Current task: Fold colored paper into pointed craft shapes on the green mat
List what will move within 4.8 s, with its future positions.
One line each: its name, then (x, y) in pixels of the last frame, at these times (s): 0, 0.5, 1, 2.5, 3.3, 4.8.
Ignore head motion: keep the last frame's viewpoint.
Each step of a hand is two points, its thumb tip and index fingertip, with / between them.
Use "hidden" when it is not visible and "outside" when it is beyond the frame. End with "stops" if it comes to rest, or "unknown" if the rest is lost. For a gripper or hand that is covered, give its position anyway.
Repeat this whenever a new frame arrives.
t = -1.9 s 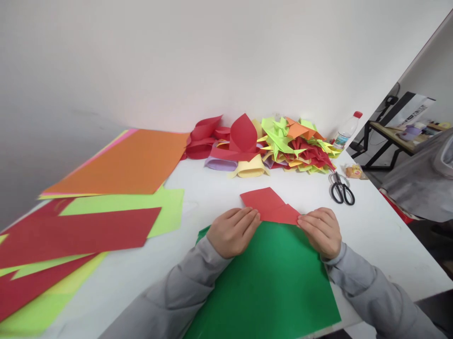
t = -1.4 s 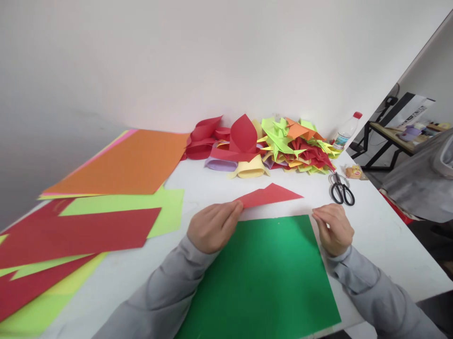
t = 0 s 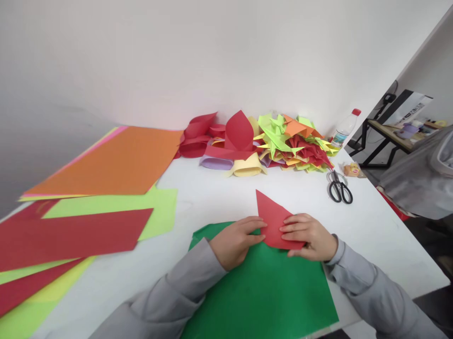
left hand: (249, 239)/(267, 241) (262, 257)/(276, 252) (258, 258)/(275, 255) (261, 259)/(278, 252) (267, 262)/(282, 252) (267, 252)/(284, 246)
right hand: (287, 255)/(282, 240) (285, 215)/(296, 220) (289, 212)/(295, 216) (289, 212)/(295, 215) (289, 215)/(296, 215) (290, 240)/(288, 226)

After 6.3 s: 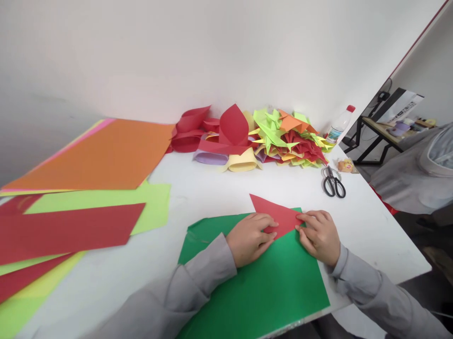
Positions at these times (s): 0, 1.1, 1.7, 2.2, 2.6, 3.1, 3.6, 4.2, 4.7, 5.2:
left hand: (275, 237)/(276, 241) (275, 238)/(276, 241) (276, 237)/(276, 242) (275, 237)/(276, 241) (274, 240)/(278, 239) (274, 239)/(280, 236) (267, 239)/(276, 234) (257, 234)/(266, 227) (266, 244)/(276, 236) (267, 243)/(274, 235)
right hand: (300, 229)/(298, 233) (318, 215)/(315, 221) (291, 239)/(286, 234) (309, 224)/(307, 230) (314, 218)/(311, 224) (281, 232)/(276, 229) (290, 231)/(285, 225) (307, 216)/(301, 213) (286, 235)/(278, 229) (281, 242)/(278, 237)

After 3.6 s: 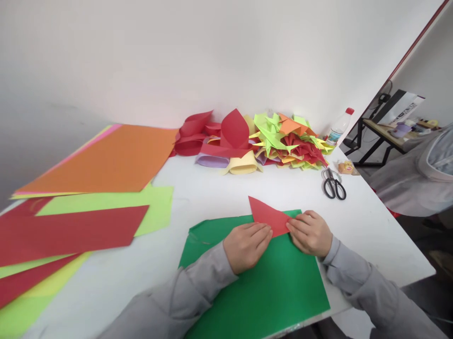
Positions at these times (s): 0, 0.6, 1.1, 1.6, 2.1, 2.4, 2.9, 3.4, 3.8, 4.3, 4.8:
left hand: (266, 241)/(275, 236) (256, 235)/(266, 229) (266, 246)/(276, 237) (266, 245)/(274, 237) (271, 254)/(279, 244) (270, 256)/(279, 243) (256, 223)/(261, 220) (234, 203)/(240, 200) (277, 241)/(283, 237) (276, 247)/(282, 247) (273, 245)/(275, 250)
right hand: (290, 233)/(285, 227) (306, 218)/(301, 215) (286, 237)/(278, 231) (280, 243)/(277, 239) (283, 249)/(278, 244) (283, 250)/(278, 244) (289, 241)/(283, 240) (293, 240)/(287, 238) (284, 245)/(279, 242) (286, 243)/(280, 240) (290, 226)/(297, 237)

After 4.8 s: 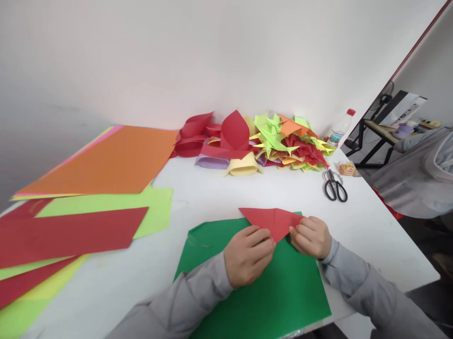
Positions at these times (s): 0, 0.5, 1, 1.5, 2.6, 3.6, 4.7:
folded red paper: (275, 221) (270, 217) (285, 231) (289, 217) (289, 223) (287, 231) (286, 269)
left hand: (273, 249)/(275, 254) (263, 245)/(270, 247) (273, 276)/(281, 275) (264, 230)/(272, 229) (273, 230)/(260, 240) (275, 236)/(258, 249) (268, 223)/(254, 235)
right hand: (290, 229)/(298, 240) (306, 208)/(311, 218) (305, 207)/(295, 216) (297, 217)/(296, 219) (282, 228)/(281, 220) (282, 231)/(277, 225) (279, 273)/(274, 268)

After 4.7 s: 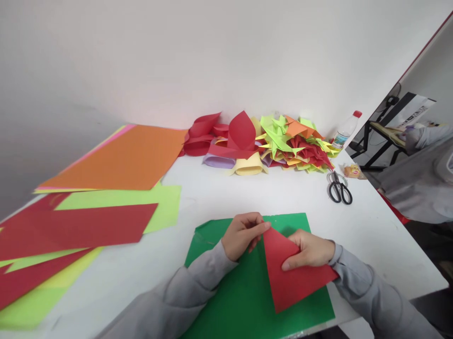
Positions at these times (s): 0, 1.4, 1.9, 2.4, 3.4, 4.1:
folded red paper: (290, 269) (291, 267) (285, 261) (285, 261) (283, 250) (290, 219)
left hand: (273, 223)/(259, 234) (274, 222)/(264, 243) (270, 216)/(263, 237) (277, 226)/(269, 238) (273, 223)/(260, 239) (273, 221)/(269, 217)
right hand: (284, 272)/(278, 268) (283, 253)/(277, 260) (284, 247)/(277, 255) (283, 246)/(278, 257) (284, 236)/(276, 245) (296, 210)/(288, 214)

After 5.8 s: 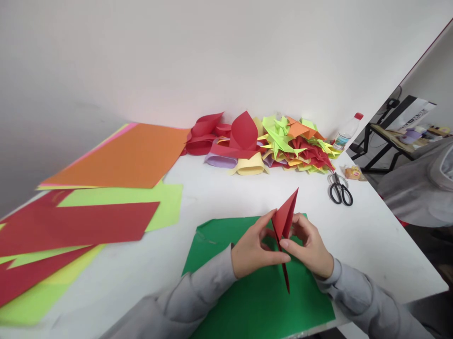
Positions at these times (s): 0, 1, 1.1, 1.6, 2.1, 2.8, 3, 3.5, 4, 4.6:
folded red paper: (284, 229) (280, 236) (282, 235) (271, 231) (282, 224) (281, 244) (287, 238) (280, 240) (280, 241) (276, 249)
left hand: (289, 261)/(281, 208) (283, 254)/(274, 207) (282, 252)/(272, 206) (262, 238)/(271, 204) (260, 219)/(267, 201) (266, 212)/(270, 214) (268, 213)/(273, 215) (271, 218)/(275, 220) (270, 218)/(275, 220) (267, 215)/(265, 232)
right hand: (279, 243)/(283, 230) (287, 237)/(290, 219) (294, 232)/(296, 210) (282, 219)/(271, 212) (286, 212)/(278, 209) (285, 220)/(281, 217) (286, 220)/(283, 216) (298, 208)/(287, 208) (285, 220)/(283, 215) (282, 227)/(281, 223)

